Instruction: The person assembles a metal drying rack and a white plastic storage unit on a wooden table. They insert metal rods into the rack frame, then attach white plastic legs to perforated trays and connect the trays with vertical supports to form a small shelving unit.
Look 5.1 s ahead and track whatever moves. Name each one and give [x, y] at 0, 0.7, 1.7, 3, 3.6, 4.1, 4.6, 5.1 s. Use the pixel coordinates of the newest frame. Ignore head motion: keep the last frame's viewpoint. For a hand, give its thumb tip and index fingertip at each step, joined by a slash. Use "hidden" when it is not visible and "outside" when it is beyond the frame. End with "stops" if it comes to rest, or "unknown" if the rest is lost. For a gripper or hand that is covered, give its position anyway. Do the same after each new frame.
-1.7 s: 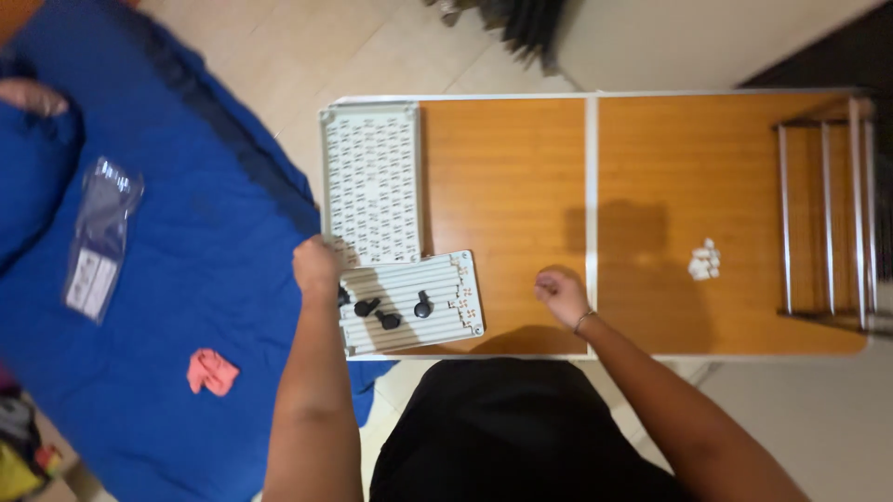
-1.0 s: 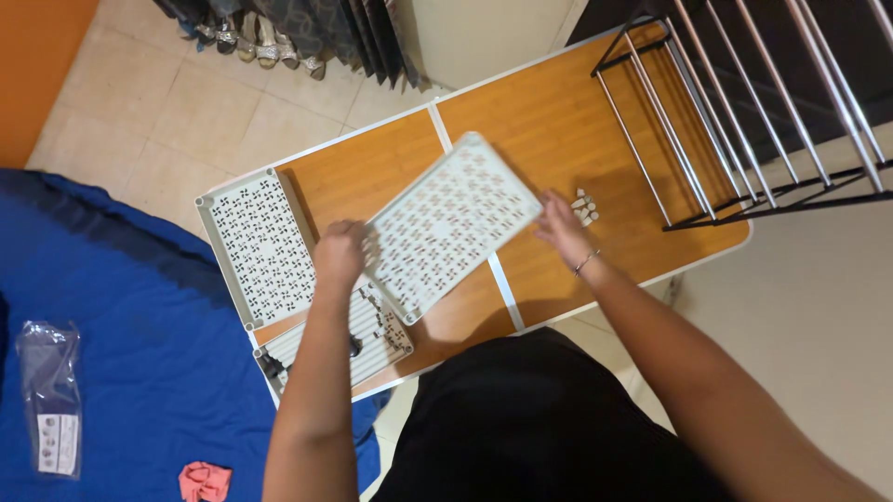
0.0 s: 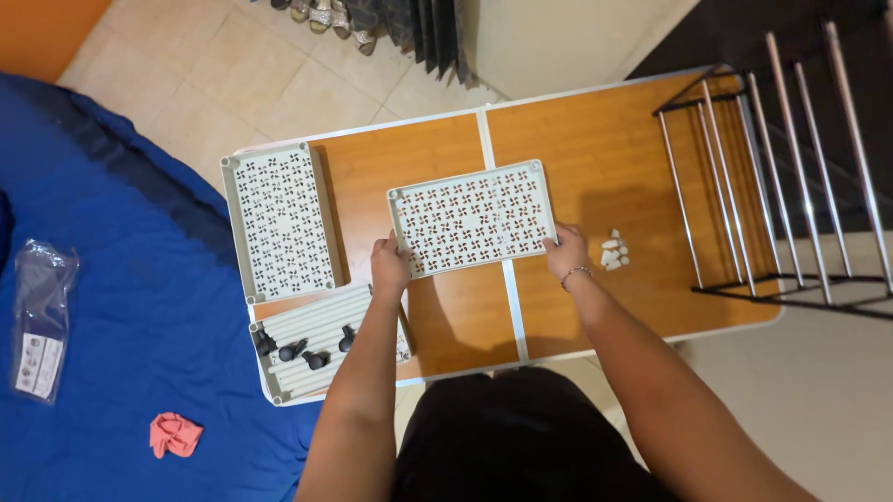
white plastic tube: hidden hidden hidden hidden [380, 291] [370, 205] [394, 195] [402, 186]
left hand: [404, 254]/[398, 230] [407, 249]/[379, 231] [367, 349]/[368, 342] [394, 332]/[391, 319] [370, 295]/[369, 286] [368, 204]/[364, 194] [396, 188]/[392, 178] [404, 174]/[397, 168]
right hand: [545, 238]/[547, 222] [544, 240]/[565, 221] [555, 298]/[558, 291] [464, 320]/[460, 292] [418, 291]/[409, 280] [450, 261]/[454, 230] [436, 249]/[445, 205] [438, 247]/[446, 209]

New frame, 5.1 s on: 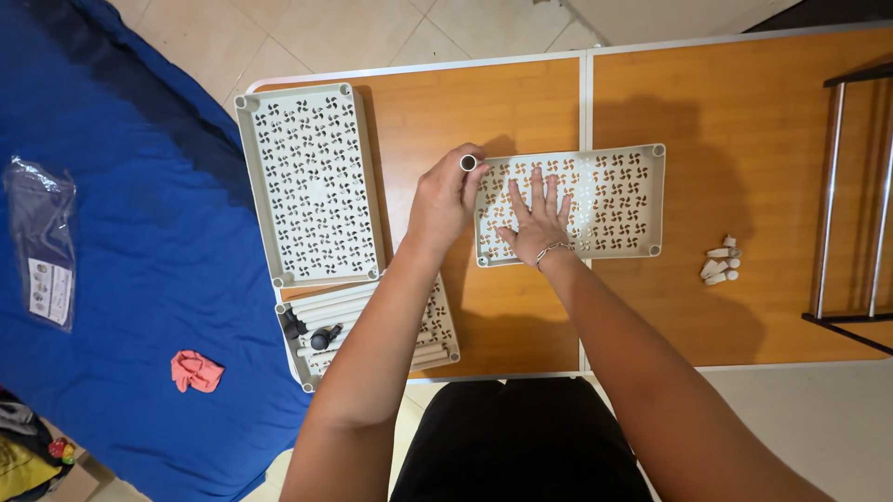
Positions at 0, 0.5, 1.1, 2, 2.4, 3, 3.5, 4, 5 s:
white plastic tube: [472, 163] [486, 158] [485, 161] [460, 149] stops
white plastic tube: hidden hidden hidden hidden hidden hidden hidden [357, 328] [386, 322]
left hand: [487, 162]/[478, 154] [499, 157]/[491, 148] [499, 158]/[493, 153] [497, 176]/[480, 136] [441, 285]/[434, 280] [394, 327]/[396, 316] [407, 329]/[407, 317] [407, 332]/[411, 313] [405, 326]/[401, 307]
right hand: [497, 228]/[512, 182] [499, 224]/[512, 178] [501, 224]/[513, 178] [498, 227]/[510, 180] [502, 227]/[516, 181] [531, 274]/[535, 237] [532, 266]/[533, 230] [529, 263]/[534, 222] [529, 263]/[534, 218]

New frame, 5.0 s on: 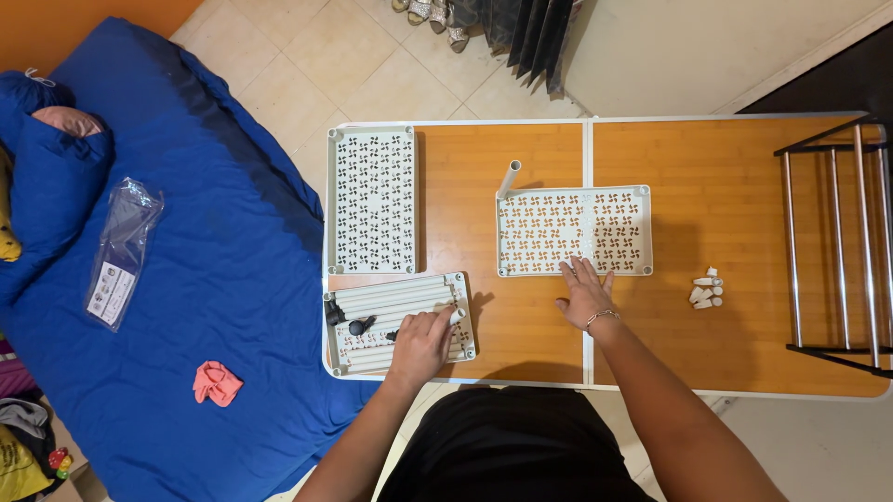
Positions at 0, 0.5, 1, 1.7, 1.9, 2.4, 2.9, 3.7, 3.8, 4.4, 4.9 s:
white plastic tube: [435, 321] [438, 300] [477, 264] [495, 276] [502, 276] [514, 278] [520, 277] [518, 278] [520, 280] [575, 158] [575, 158]
left hand: [450, 329]/[451, 308] [442, 303]/[443, 288] [477, 271]/[470, 260] [491, 286]/[487, 279] [496, 284]/[491, 281] [512, 292]/[506, 284] [517, 286]/[509, 283] [519, 281]/[511, 280] [517, 283]/[509, 281] [521, 293]/[506, 267] [388, 350]/[395, 336]
right hand: [558, 302]/[564, 262] [542, 286]/[560, 260] [529, 273]/[538, 243] [524, 281]/[536, 231] [523, 281]/[535, 232] [522, 279]/[535, 229] [523, 280]/[535, 230] [523, 279]/[536, 228] [524, 280]/[536, 228] [525, 282]/[538, 233] [628, 315]/[639, 297]

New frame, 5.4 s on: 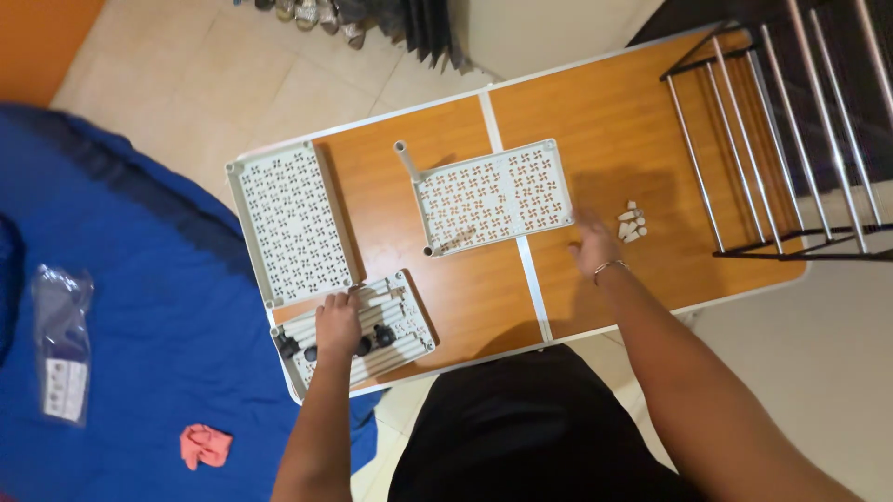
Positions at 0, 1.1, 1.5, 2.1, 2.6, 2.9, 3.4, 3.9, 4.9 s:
shallow white perforated tray: [494, 198] [501, 180] [505, 179] [502, 174] [502, 174] [502, 174] [502, 174] [509, 190] [485, 212]
white plastic tube: [349, 298] [382, 301] [373, 300] [481, 256] [486, 248] [490, 249] [488, 250] [430, 220] [395, 177]
left hand: [353, 311]/[356, 299] [379, 313]/[378, 299] [374, 314]/[371, 295] [484, 266]/[478, 254] [492, 256]/[483, 250] [494, 259]/[487, 246] [492, 259]/[485, 246] [425, 231]/[432, 217] [365, 235]/[356, 223]
right hand: [568, 244]/[572, 217] [477, 266]/[483, 256] [542, 261]/[535, 218] [534, 250]/[496, 237] [535, 246]/[495, 236] [533, 247]/[495, 235] [535, 244]/[496, 232] [470, 278]/[460, 247] [495, 269]/[484, 239]

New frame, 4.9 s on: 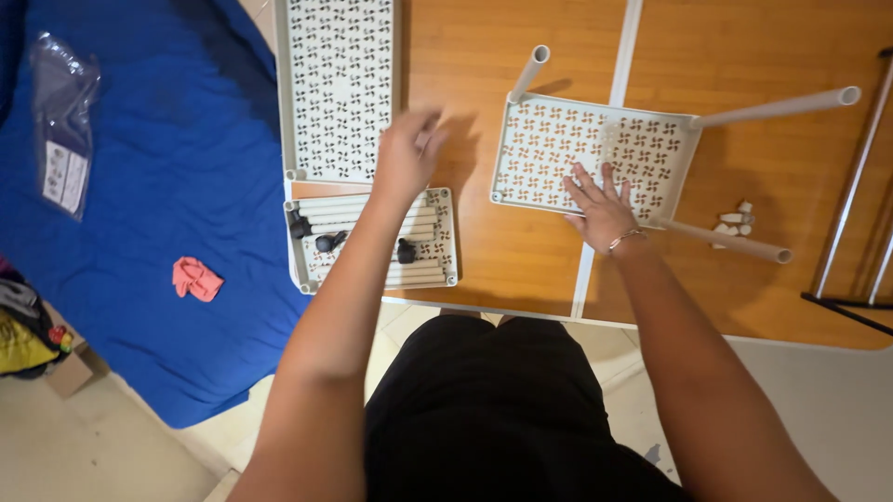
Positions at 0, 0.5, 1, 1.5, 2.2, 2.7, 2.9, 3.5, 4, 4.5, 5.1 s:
deep white perforated tray: [339, 81] [339, 81] [339, 81] [339, 81] [339, 81] [339, 81] [339, 81] [339, 81] [339, 81] [339, 81] [299, 59]
white plastic tube: hidden hidden hidden [366, 208] [408, 206] [468, 190] [480, 189] [499, 195] [490, 196] [471, 168] [471, 168]
left hand: [444, 131]/[438, 112] [384, 216]/[390, 209] [388, 222]/[397, 209] [404, 218]/[412, 204] [405, 219]/[411, 194] [472, 195]/[469, 181] [487, 196]/[485, 182] [510, 199]/[504, 185] [503, 195]/[498, 184] [493, 211]/[482, 171] [355, 156]/[337, 145]
right hand: [566, 218]/[566, 179] [567, 220]/[567, 182] [561, 217]/[560, 179] [560, 215]/[559, 176] [567, 207]/[564, 167] [568, 196]/[566, 157] [568, 196]/[566, 157] [568, 194]/[566, 155] [565, 196]/[564, 159] [565, 199]/[564, 159] [547, 218]/[550, 176]

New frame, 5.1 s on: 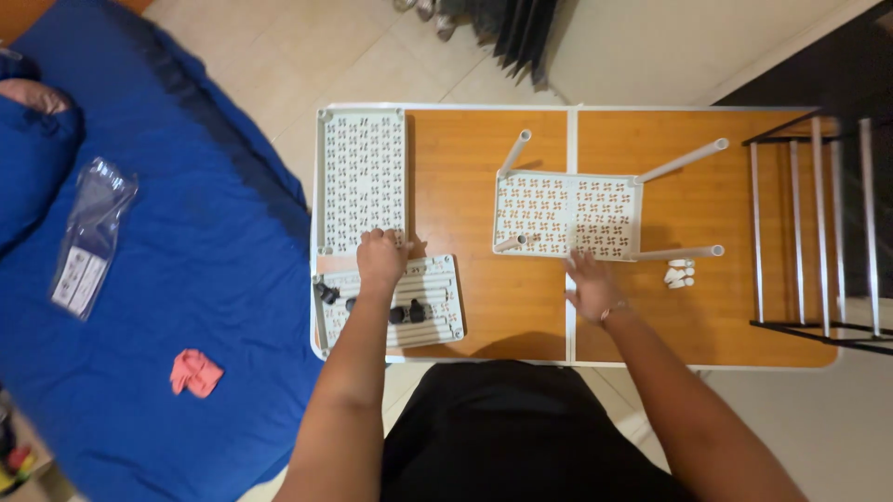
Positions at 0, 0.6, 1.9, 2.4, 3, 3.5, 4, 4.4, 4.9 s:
deep white perforated tray: [363, 181] [348, 174] [480, 161] [634, 59] [559, 167] [523, 192] [504, 209] [495, 206] [506, 208]
left hand: [408, 247]/[394, 239] [369, 241]/[363, 239] [282, 173]/[303, 126] [397, 39]/[428, 17] [451, 199]/[437, 168] [501, 253]/[530, 131] [544, 151]/[545, 142] stops
right hand: [568, 293]/[565, 258] [529, 305]/[527, 290] [652, 162]/[646, 123] [786, 119]/[836, 66] [664, 185]/[675, 134] [609, 181]/[622, 146] [586, 211]/[596, 172] [588, 179]/[600, 150] [582, 167]/[578, 153]

